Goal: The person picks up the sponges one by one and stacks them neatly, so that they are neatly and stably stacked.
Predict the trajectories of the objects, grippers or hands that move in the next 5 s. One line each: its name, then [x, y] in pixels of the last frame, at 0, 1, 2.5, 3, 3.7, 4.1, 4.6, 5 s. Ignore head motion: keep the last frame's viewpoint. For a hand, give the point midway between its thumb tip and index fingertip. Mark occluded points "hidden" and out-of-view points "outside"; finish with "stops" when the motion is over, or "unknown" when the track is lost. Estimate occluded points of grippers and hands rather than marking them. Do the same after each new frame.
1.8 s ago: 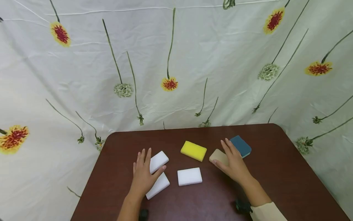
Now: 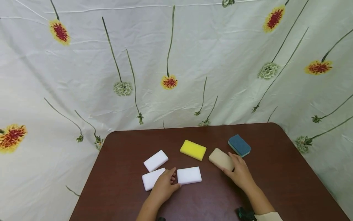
beige sponge: [221, 160] [222, 158] [195, 171] [192, 174] stops
white sponge: [153, 179] [154, 174] stops
right hand: [219, 159] [221, 159] [195, 169] [191, 172] stops

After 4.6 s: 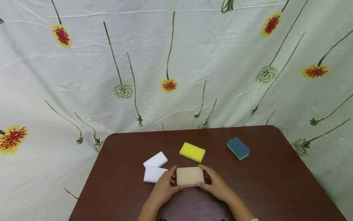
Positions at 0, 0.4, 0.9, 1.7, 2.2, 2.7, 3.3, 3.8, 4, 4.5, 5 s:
white sponge: [155, 174] [155, 174] [157, 176] [155, 177] [157, 175] [155, 172] [160, 168] [168, 168] [173, 169] [183, 171] [189, 173]
left hand: [173, 176] [167, 175] [150, 173] [142, 177] [142, 177] [140, 174] [145, 170] [154, 169] [158, 170] [168, 171] [173, 171]

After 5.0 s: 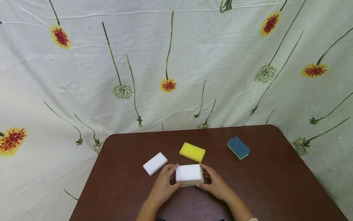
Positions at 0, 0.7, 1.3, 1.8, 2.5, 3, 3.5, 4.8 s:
right hand: [190, 173] [190, 174] [190, 173] [191, 171] [191, 171] [193, 169] [205, 160] [234, 150]

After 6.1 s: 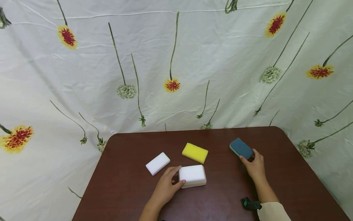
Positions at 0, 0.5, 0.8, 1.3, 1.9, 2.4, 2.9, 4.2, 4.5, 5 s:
blue and green scouring sponge: [242, 149] [241, 149] [241, 150] [237, 149] [231, 149] [224, 151] [214, 156] [193, 171] stops
right hand: [240, 152] [240, 153] [239, 153] [236, 152] [231, 152] [224, 154] [215, 158] [194, 169] stops

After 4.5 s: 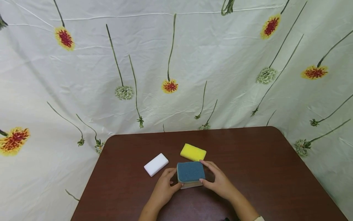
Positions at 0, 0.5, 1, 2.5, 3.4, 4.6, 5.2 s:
left hand: [174, 174] [174, 174] [175, 171] [176, 169] [164, 163] [148, 166] [143, 169]

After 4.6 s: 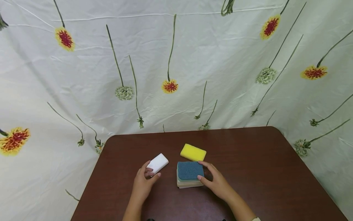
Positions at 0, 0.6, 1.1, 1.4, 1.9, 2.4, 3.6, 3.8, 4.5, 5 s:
white sponge: [157, 164] [156, 165] [157, 164] [156, 164] [156, 165] [157, 164] [158, 165] [159, 164] [167, 161] [177, 164]
left hand: [148, 166] [143, 169] [142, 170] [142, 170] [142, 169] [143, 169] [143, 169] [144, 167] [151, 163] [161, 165]

